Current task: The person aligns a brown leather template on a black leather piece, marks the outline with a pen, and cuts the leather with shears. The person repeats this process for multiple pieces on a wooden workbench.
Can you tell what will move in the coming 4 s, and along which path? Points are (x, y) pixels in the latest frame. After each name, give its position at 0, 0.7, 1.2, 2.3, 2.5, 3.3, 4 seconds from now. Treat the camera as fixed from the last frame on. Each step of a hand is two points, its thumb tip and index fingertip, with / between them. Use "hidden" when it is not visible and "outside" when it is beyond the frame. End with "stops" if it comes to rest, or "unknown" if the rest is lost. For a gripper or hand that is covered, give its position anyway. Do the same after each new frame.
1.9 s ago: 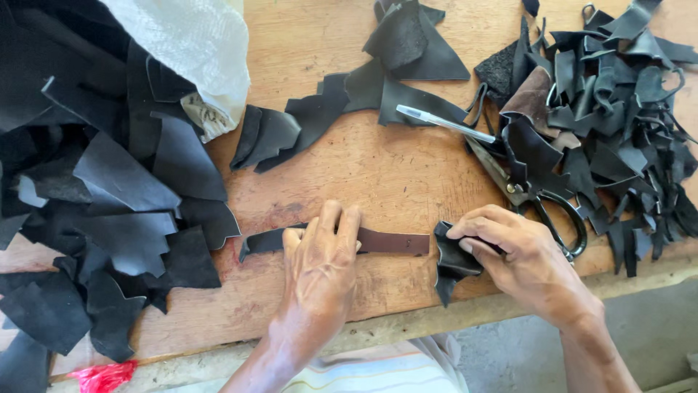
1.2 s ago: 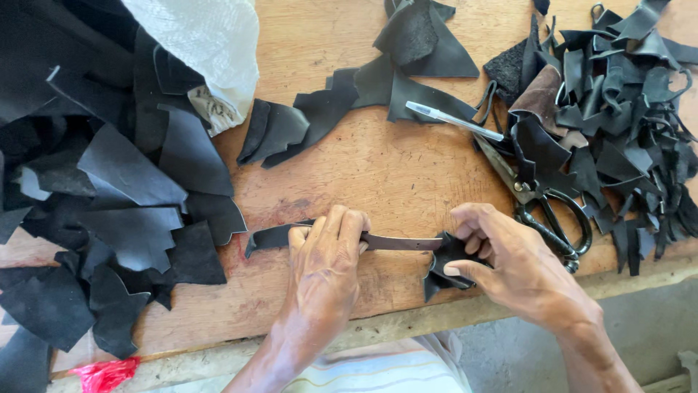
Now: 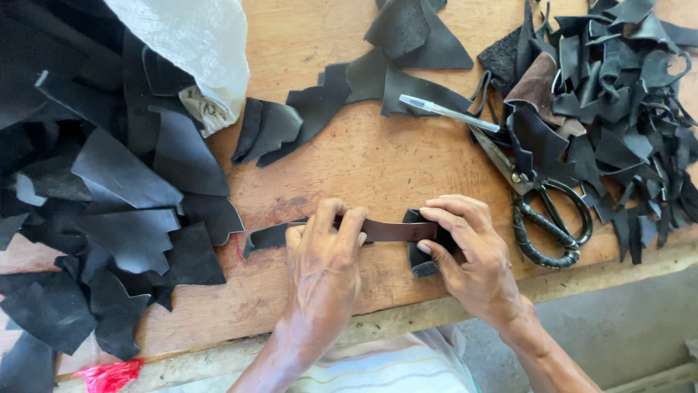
small curled black leather scrap: (430, 245) (413, 247) stops
left hand: (357, 238)/(365, 214) (353, 265)/(366, 227) (395, 287)/(396, 236) (390, 291)/(398, 244) (393, 290)/(398, 246) (392, 289)/(401, 248) (393, 285)/(391, 245)
right hand: (421, 244)/(426, 211) (398, 257)/(403, 214) (465, 216)/(448, 196) (388, 211)/(380, 201) stops

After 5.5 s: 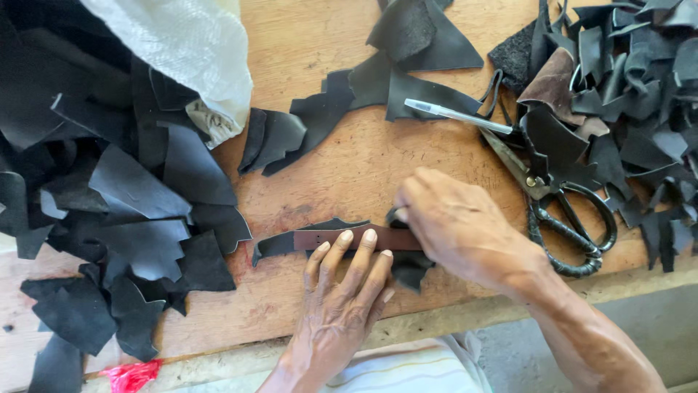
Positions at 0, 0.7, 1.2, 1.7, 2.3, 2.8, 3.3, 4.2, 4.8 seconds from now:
brown leather template strip: (366, 238) (371, 231) (368, 231) (366, 233) (364, 233) (364, 231) (366, 233) (380, 243) (375, 235)
small curled black leather scrap: (410, 258) (470, 213) (466, 214) (468, 223) (454, 215) (461, 229) (475, 223) (399, 235) (404, 224)
left hand: (387, 289)/(386, 253) (391, 285)/(391, 245) (389, 284)/(390, 245) (361, 288)/(387, 238) (358, 288)/(385, 238) (387, 248)/(391, 221) (338, 250)/(358, 223) (354, 246)/(363, 229) (346, 257)/(372, 229)
right hand: (402, 211)/(413, 206) (469, 227)/(486, 173) (468, 233)/(434, 196) (473, 224)/(460, 203) (460, 248)/(443, 233) (459, 241)/(451, 216) (470, 237)/(456, 203) (402, 252)/(369, 216) (447, 230)/(436, 202)

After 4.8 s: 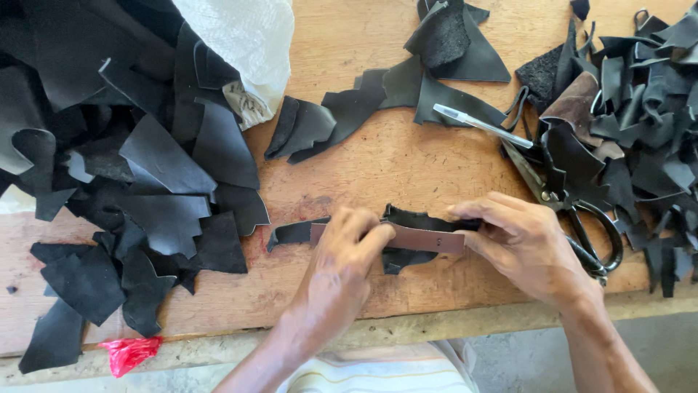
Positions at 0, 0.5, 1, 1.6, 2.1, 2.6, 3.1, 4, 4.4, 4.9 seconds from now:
left hand: (359, 256)/(389, 230) (390, 295)/(399, 243) (406, 294)/(413, 249) (410, 294)/(415, 250) (395, 290)/(404, 247) (391, 295)/(403, 248) (399, 301)/(401, 251) (385, 301)/(397, 251) (363, 300)/(385, 240) (378, 297)/(395, 246)
right hand: (462, 239)/(453, 210) (474, 231)/(473, 222) (480, 226)/(477, 216) (437, 276)/(445, 236) (421, 285)/(413, 265) (417, 286)/(410, 268) (404, 291)/(407, 280) (449, 276)/(465, 257) (466, 239)/(475, 222) (469, 238)/(475, 227)

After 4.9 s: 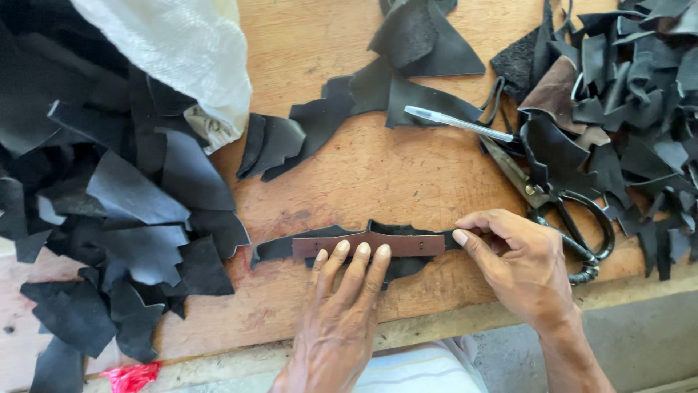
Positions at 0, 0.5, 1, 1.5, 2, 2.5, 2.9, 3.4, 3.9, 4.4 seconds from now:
small curled black leather scrap: (406, 242) (406, 242) (400, 241) (397, 241) (399, 259) (403, 260) (405, 261) (404, 266) (396, 267) (397, 255)
left hand: (371, 300)/(383, 250) (388, 304)/(402, 253) (385, 305)/(418, 254) (381, 306)/(417, 253) (388, 293)/(386, 249) (359, 305)/(381, 251) (369, 307)/(383, 259) (373, 312)/(387, 263) (374, 306)/(380, 266) (370, 300)/(361, 257)
right hand: (458, 235)/(463, 222) (467, 230)/(466, 215) (451, 250)/(460, 219) (458, 243)/(457, 219) (404, 255)/(377, 224) (420, 247)/(373, 219) (420, 240)/(370, 220) (422, 249)/(399, 215) (402, 267)/(398, 245) (404, 254)/(399, 227)

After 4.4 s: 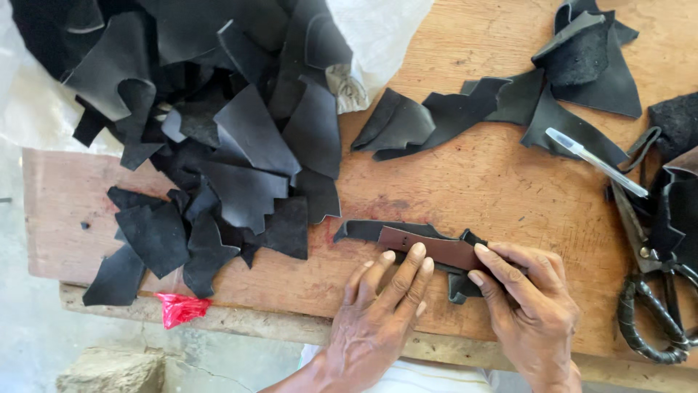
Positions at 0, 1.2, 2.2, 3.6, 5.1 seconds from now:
left hand: (421, 308)/(426, 263) (425, 307)/(423, 261) (422, 311)/(440, 273) (419, 310)/(436, 268) (426, 312)/(442, 268)

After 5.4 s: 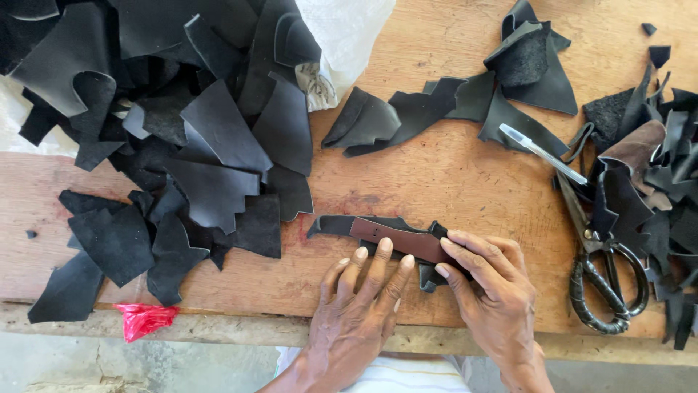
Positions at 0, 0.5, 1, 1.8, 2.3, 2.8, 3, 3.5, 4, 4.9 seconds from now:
brown leather template strip: (418, 245) (418, 239) (426, 234) (442, 219) (431, 222) (432, 216) (472, 200) (460, 203) (509, 177) (455, 215)
small curled black leather scrap: (434, 269) (436, 262) (442, 252) (454, 235) (452, 239) (454, 241) (484, 235) (456, 232) (486, 194) hidden
long black leather scrap: (365, 223) (365, 223) (376, 235) (426, 99) (399, 92) (399, 92) (399, 92) (399, 92) (399, 92) (472, 178)
wide tapered black leather scrap: (222, 130) (222, 130) (222, 130) (222, 130) (214, 124) (250, 195) (315, 233) stops
left hand: (392, 306)/(408, 262) (397, 287)/(401, 237) (349, 226)/(355, 217) (391, 157)/(351, 92) (241, 115)/(204, 91) (276, 151)/(274, 123) (340, 201)/(350, 176) (318, 227)/(303, 195) (362, 164)/(352, 121) (459, 167)/(459, 172)
right hand: (439, 266)/(446, 240) (438, 259)/(446, 236) (445, 252)/(454, 229) (454, 237)/(462, 215) (453, 237)/(462, 218) (454, 235)/(469, 217) (488, 226)/(506, 212) (436, 255)/(488, 201) (480, 221)/(522, 187) (496, 199)/(497, 177)

